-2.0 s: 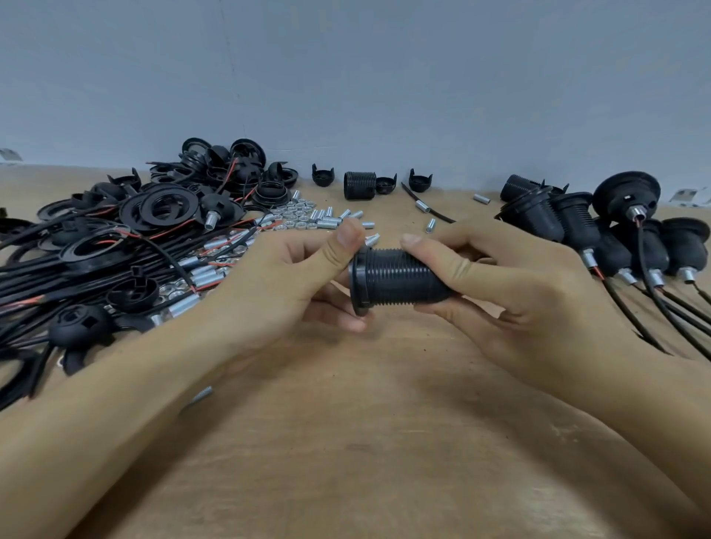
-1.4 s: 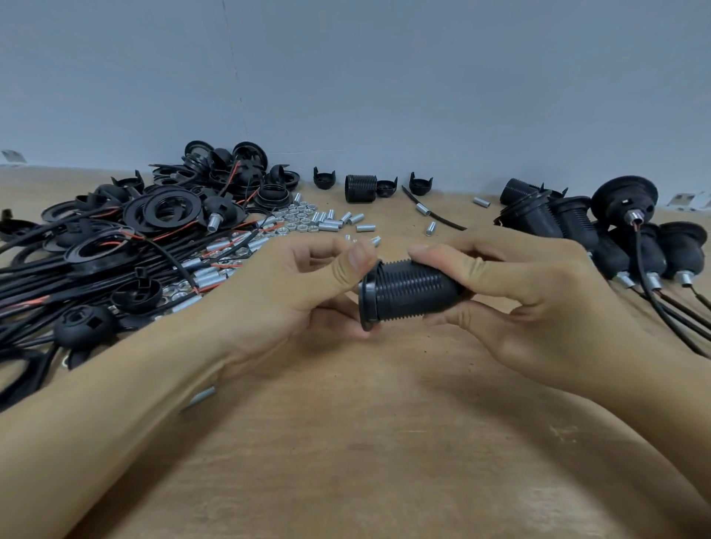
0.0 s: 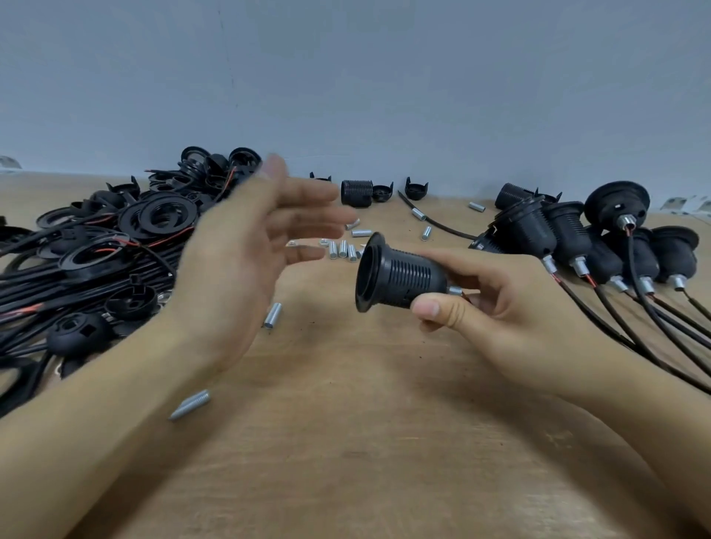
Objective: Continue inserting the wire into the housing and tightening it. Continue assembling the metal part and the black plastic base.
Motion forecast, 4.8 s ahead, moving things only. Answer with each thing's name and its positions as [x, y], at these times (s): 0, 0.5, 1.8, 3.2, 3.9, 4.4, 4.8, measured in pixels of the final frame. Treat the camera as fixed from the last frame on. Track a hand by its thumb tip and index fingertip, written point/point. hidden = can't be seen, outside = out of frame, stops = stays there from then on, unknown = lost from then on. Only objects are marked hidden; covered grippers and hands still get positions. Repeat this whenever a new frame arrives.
black lamp socket with cable: [408, 279] [412, 278] [574, 201] stops
black socket shade ring: [369, 272] [376, 276] [570, 182] stops
threaded metal tube: hidden hidden hidden [398, 304] [407, 275] [402, 291] [403, 283]
left hand: [268, 165]/[340, 200] [378, 274]/[389, 236] [280, 254]/[272, 237] [276, 240]/[281, 244] [387, 282]/[396, 267] [391, 300]/[397, 278] [387, 287]/[401, 275]
right hand: [417, 297]/[396, 266] [414, 294]/[396, 265] [420, 280]/[399, 261] [406, 303]/[401, 302] [421, 281]/[418, 265] [416, 286]/[408, 294] [413, 286]/[407, 277]

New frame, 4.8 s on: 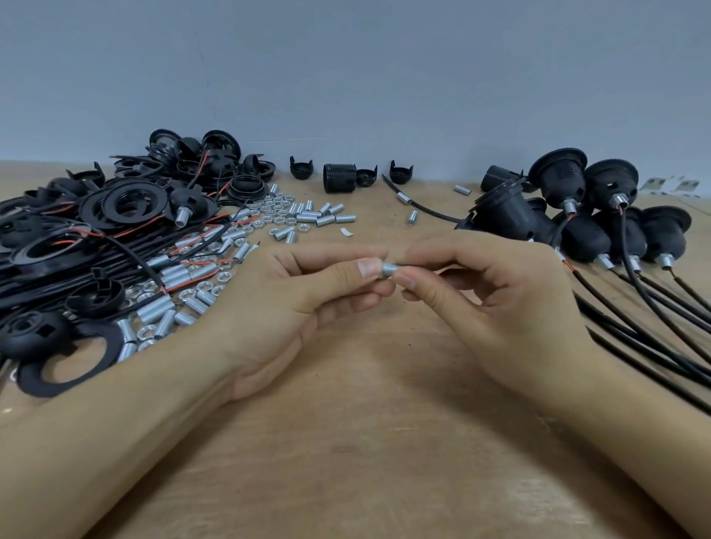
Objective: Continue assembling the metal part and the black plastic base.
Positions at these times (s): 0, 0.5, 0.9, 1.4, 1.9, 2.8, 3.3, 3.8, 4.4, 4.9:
threaded metal tube: [390, 269] [389, 266] [387, 258] [394, 256] [401, 272] [412, 260] [412, 262] [404, 273] [393, 266] [403, 249]
metal hex nut: [382, 268] [381, 265] [378, 257] [391, 254] [387, 271] [406, 260] [407, 261] [402, 272] [391, 266] [404, 249]
left hand: [373, 273]/[388, 261] [377, 274]/[384, 254] [373, 265]/[380, 245] [382, 264]/[382, 242] [388, 291]/[388, 258] [381, 278]/[385, 206] [384, 265]/[385, 209] [405, 288]/[407, 255] [387, 276]/[378, 241] [342, 213]/[339, 201]
right hand: [400, 272]/[394, 262] [402, 270]/[394, 262] [402, 263]/[395, 259] [408, 256]/[400, 259] [407, 252]/[401, 278] [423, 232]/[414, 277] [423, 231]/[412, 281] [410, 240]/[405, 290] [396, 255]/[389, 291] [412, 243]/[406, 273]

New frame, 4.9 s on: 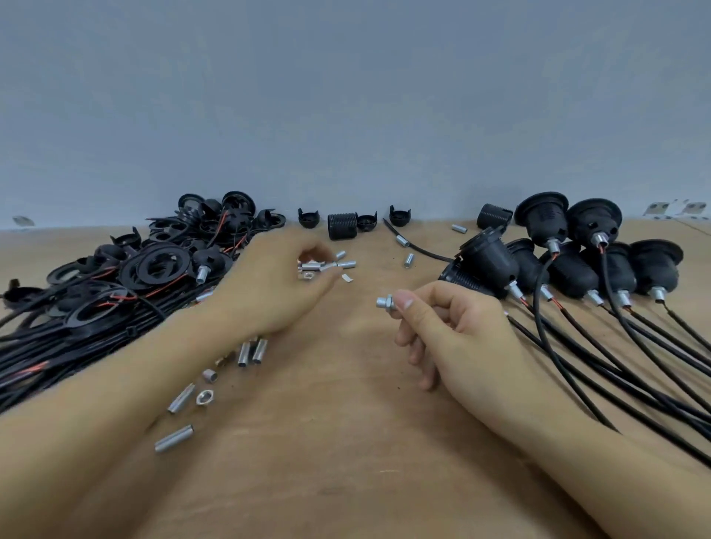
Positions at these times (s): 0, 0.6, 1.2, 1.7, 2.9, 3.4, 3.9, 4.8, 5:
threaded metal tube: [388, 302] [400, 293] [385, 302] [391, 319] [403, 321] hidden hidden hidden [396, 327]
metal hex nut: [389, 302] [402, 293] [386, 302] [388, 319] [396, 322] hidden hidden hidden [394, 326]
black pronged socket cap: [367, 223] [378, 226] [360, 307] [371, 320] [377, 322] [381, 325] [378, 322] stops
left hand: [338, 267]/[337, 256] [369, 225]/[380, 211] [345, 293]/[372, 290] [358, 313]/[373, 298] [379, 335]/[372, 293] [382, 336]/[377, 298] [374, 337]/[374, 295] [392, 338]/[377, 294] [389, 344]/[379, 304]
right hand: [396, 296]/[392, 324] [410, 287]/[404, 314] [397, 306]/[392, 299] [397, 320]/[393, 319] [408, 290]/[419, 351] [398, 303]/[413, 346] [396, 302]/[409, 341] [396, 304]/[407, 353] [397, 307]/[420, 355]

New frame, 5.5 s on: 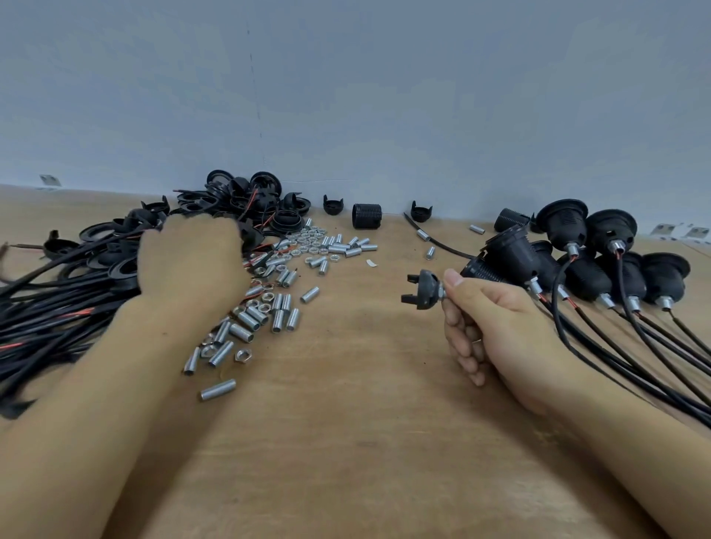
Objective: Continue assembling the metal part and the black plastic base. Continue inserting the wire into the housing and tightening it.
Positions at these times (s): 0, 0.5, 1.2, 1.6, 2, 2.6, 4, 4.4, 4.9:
threaded metal tube: [443, 291] [445, 289] [477, 263] [470, 270] [487, 261] [485, 265] hidden [435, 292] [438, 292]
metal hex nut: [441, 291] [443, 288] [475, 260] [468, 268] [485, 257] [483, 261] hidden [432, 290] [436, 291]
black pronged socket cap: [425, 289] [429, 282] [464, 248] [456, 258] [476, 243] [472, 242] [420, 286] [415, 282] [423, 284]
black two-core cable: hidden [242, 208] [419, 317] [322, 203] [300, 218] [272, 248] [247, 278] [234, 258] [276, 247]
left hand: [224, 256]/[229, 246] [225, 210]/[227, 209] [396, 267]/[420, 279] [284, 187]/[270, 195] [259, 187]/[253, 180] [404, 278]/[413, 283] [413, 281]/[423, 275] [402, 279]/[412, 283] [371, 240]/[376, 268]
right hand: [443, 269]/[451, 322] [448, 269]/[444, 317] [483, 246]/[468, 290] [471, 255]/[457, 295] [491, 243]/[483, 283] [487, 246]/[481, 286] [439, 298]/[421, 298] [432, 299]/[418, 293] [440, 289]/[434, 321]

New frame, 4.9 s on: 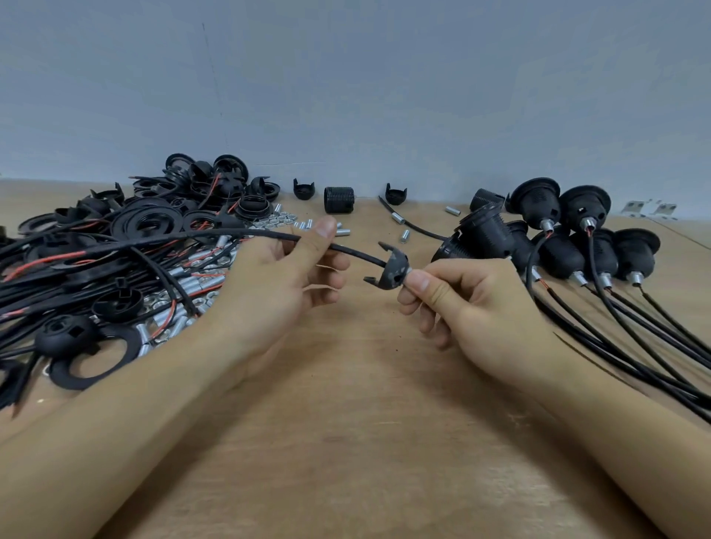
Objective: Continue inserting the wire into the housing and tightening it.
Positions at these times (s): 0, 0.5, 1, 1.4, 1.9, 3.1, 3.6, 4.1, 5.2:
threaded metal tube: [408, 276] [417, 269] [432, 259] [429, 280] hidden hidden hidden hidden hidden
metal hex nut: [405, 275] [414, 268] [430, 257] [422, 278] hidden hidden hidden hidden hidden
black pronged socket cap: [392, 268] [398, 261] [413, 249] [401, 273] [444, 305] [436, 328] [453, 325] [462, 301] [447, 326]
black two-core cable: [228, 232] [266, 226] [355, 232] [372, 262] [412, 301] [417, 257] [446, 250] [449, 291] [429, 324]
black threaded socket housing: [339, 200] [339, 200] [339, 200] [339, 200] [339, 200] [347, 201] [358, 246] [367, 299] [360, 323]
left hand: [333, 221]/[341, 252] [316, 195]/[335, 236] [293, 183]/[321, 218] [335, 216]/[359, 247] [389, 279]/[407, 295] [335, 203]/[341, 170] [382, 278]/[355, 224] [376, 328]/[382, 275] [378, 338]/[377, 319]
right hand: [409, 272]/[404, 306] [419, 261]/[412, 297] [430, 258]/[421, 279] [402, 285]/[383, 242] [388, 317]/[379, 267] [411, 260]/[406, 272] [422, 252]/[417, 248] [400, 276]/[392, 269] [384, 315]/[378, 318]

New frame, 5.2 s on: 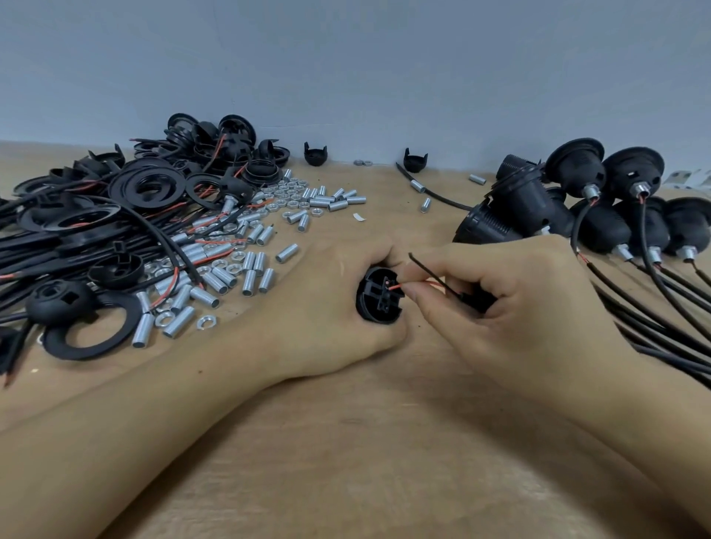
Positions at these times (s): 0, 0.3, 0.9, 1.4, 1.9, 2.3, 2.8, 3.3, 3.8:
black pronged socket cap: [482, 300] [489, 294] [468, 349] [468, 345] [470, 343] [464, 338] [457, 332] [449, 325] [469, 299]
black two-core cable: [461, 297] [475, 285] [468, 279] [476, 273] [481, 272] [479, 281] [455, 298] [438, 245] [456, 291]
black threaded socket housing: [380, 295] [379, 293] [387, 304] [392, 303] [397, 305] [400, 299] [398, 308] [373, 282] [368, 282]
left hand: [400, 313]/[399, 291] [401, 316]/[388, 290] [406, 332]/[403, 298] [410, 332]/[411, 296] [416, 333]/[417, 298] [425, 328]/[420, 297] [421, 311]/[413, 304] [398, 301]/[390, 286] [398, 301]/[389, 286]
right hand: [408, 286]/[401, 290] [405, 285]/[417, 297] [403, 284]/[419, 306] [413, 276]/[423, 294] [413, 274]/[429, 294] [413, 273]/[434, 293] [410, 293]/[419, 303] [417, 246]/[402, 255] [402, 272]/[388, 266]

